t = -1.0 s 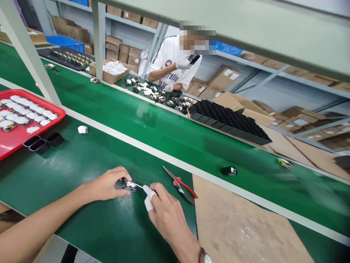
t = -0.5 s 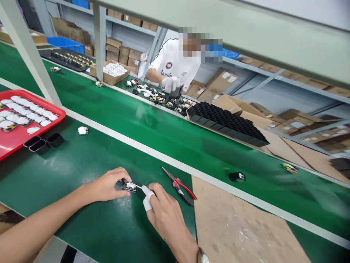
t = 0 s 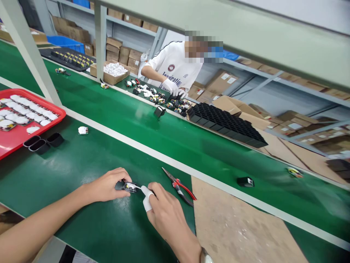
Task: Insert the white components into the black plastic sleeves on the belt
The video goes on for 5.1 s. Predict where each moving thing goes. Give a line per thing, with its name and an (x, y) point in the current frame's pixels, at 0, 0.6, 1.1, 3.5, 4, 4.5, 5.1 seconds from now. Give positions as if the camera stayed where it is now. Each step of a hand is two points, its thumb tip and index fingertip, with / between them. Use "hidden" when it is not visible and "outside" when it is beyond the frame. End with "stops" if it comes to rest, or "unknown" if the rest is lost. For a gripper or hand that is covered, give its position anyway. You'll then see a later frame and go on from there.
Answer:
metal tweezers: (139, 188) (154, 180) (160, 180) stops
black sleeve with white insert: (126, 187) (128, 186) (138, 182) (221, 168) stops
black plastic sleeve: (55, 140) (55, 140) (55, 140) (55, 140) (54, 135) (106, 166) (106, 166)
white component with circuit board: hidden (66, 95) (66, 95) (66, 95) (66, 95) (66, 95) (126, 120)
left hand: (127, 193)/(129, 186) (127, 189)/(131, 183) (130, 183)/(128, 181) (27, 129)/(24, 125) (63, 140)/(63, 130) (100, 141)/(101, 133) (136, 141)/(136, 133)
right hand: (154, 196)/(146, 202) (162, 185)/(157, 180) (146, 190)/(144, 177) unknown

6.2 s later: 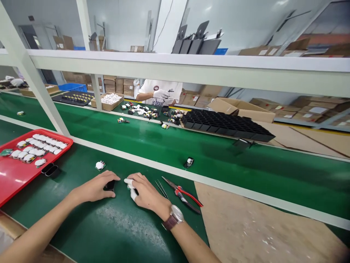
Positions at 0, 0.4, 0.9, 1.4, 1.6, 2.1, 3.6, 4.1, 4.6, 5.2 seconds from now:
metal tweezers: (162, 190) (162, 190) (162, 190) (162, 190) (162, 190) (162, 190) (148, 201) (145, 204) stops
black plastic sleeve: (109, 186) (127, 190) (128, 192) (127, 195) (127, 195) (127, 196) (131, 203) stops
white component with circuit board: (130, 184) (142, 195) (143, 199) (138, 198) (136, 198) (135, 199) (136, 205) stops
left hand: (114, 194)/(121, 180) (131, 200)/(136, 178) (129, 206)/(132, 178) (128, 201)/(133, 181) (127, 201)/(134, 182) (127, 201)/(134, 183) (133, 214)/(139, 194) (135, 217)/(136, 200) (133, 218)/(137, 200) (129, 209)/(139, 194)
right hand: (134, 188)/(127, 180) (146, 201)/(141, 190) (147, 202)/(143, 189) (142, 205)/(136, 191) (140, 204)/(134, 192) (138, 202)/(132, 193) (161, 210)/(153, 205) (158, 216)/(150, 219) (156, 215)/(149, 222) (161, 216)/(153, 222)

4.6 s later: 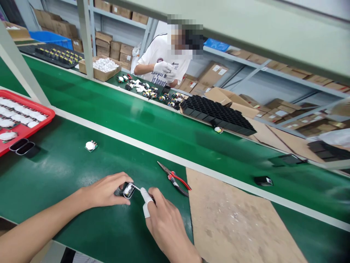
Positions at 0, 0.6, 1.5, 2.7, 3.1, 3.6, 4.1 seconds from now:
metal tweezers: (138, 188) (140, 189) (139, 191) (140, 187) (148, 182) (163, 177) (163, 177)
black plastic sleeve: (125, 191) (125, 189) (125, 189) (126, 189) (127, 188) (124, 190) (132, 186)
white component with circuit board: (129, 190) (130, 188) (129, 188) (130, 189) (130, 188) (130, 189) (135, 184)
left hand: (128, 202)/(133, 185) (123, 194)/(135, 179) (123, 194)/(135, 178) (122, 194)/(135, 177) (127, 195)/(131, 185) (127, 194)/(129, 184) (128, 189)/(129, 186)
right hand: (155, 204)/(147, 209) (160, 204)/(151, 209) (157, 201)/(149, 205) (154, 195)/(144, 191) (161, 192)/(151, 183) (137, 196)/(134, 185) (142, 192)/(142, 177)

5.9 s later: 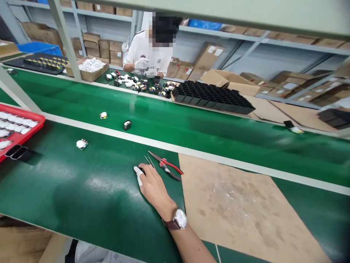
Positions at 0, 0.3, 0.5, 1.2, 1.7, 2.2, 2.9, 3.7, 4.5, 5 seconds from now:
black plastic sleeve: (13, 150) (13, 150) (13, 150) (30, 149) (101, 158) (110, 163) (113, 169) (114, 172) stops
white component with circuit board: (103, 115) (103, 115) (103, 115) (104, 136) (111, 165) (115, 170) (112, 165) (116, 166) stops
right hand: (145, 177)/(134, 168) (141, 176)/(132, 169) (124, 160)/(119, 152) (111, 140)/(109, 136) (121, 170)/(117, 159) (128, 174)/(123, 163) (125, 177)/(123, 169) (126, 178)/(123, 175) (127, 179)/(123, 175) (127, 179)/(123, 171)

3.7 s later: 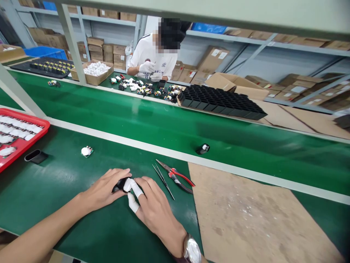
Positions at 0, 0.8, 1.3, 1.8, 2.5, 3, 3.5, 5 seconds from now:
metal tweezers: (164, 181) (164, 181) (164, 181) (164, 181) (164, 181) (164, 181) (153, 174) (129, 184)
black plastic sleeve: (121, 184) (122, 183) (122, 183) (121, 185) (116, 189) (111, 189) (116, 187) (113, 186)
white component with circuit board: (128, 185) (128, 182) (129, 182) (127, 182) (118, 187) (111, 190) (114, 187) (114, 185)
right hand: (135, 192)/(131, 189) (136, 193)/(132, 189) (137, 194)/(132, 185) (135, 193)/(130, 186) (131, 194)/(126, 183) (127, 192)/(117, 185) (161, 187)/(157, 174) (146, 191)/(137, 192)

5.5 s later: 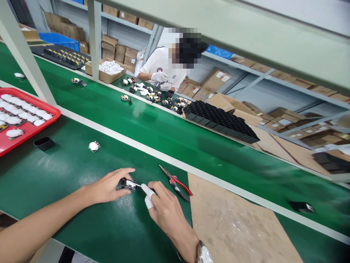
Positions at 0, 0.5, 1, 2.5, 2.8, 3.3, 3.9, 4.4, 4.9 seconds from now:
metal tweezers: (139, 185) (148, 179) (150, 175) (163, 186) stops
black plastic sleeve: (126, 184) (129, 185) (153, 186) (170, 142) stops
black plastic sleeve: (44, 143) (44, 143) (44, 143) (66, 154) (76, 160) (121, 171) (128, 174) (130, 181) (129, 181)
white component with circuit board: (94, 146) (94, 146) (94, 146) (94, 146) (103, 158) (138, 188) (144, 187) (138, 186) (136, 185)
white component with circuit board: (131, 184) (132, 185) hidden (172, 140) stops
left hand: (128, 190)/(136, 171) (128, 193)/(134, 175) (132, 178)/(126, 178) (67, 157)/(73, 147) (81, 165)/(84, 153) (126, 178)/(127, 165) (128, 185)/(135, 163) (129, 187)/(138, 168) (129, 186)/(138, 169)
right hand: (153, 194)/(145, 195) (160, 188)/(151, 179) (159, 184)/(154, 174) (100, 163)/(98, 151) (108, 164)/(99, 157) (146, 196)/(138, 181) (151, 192)/(149, 180) (144, 192)/(141, 181) (142, 190)/(138, 180)

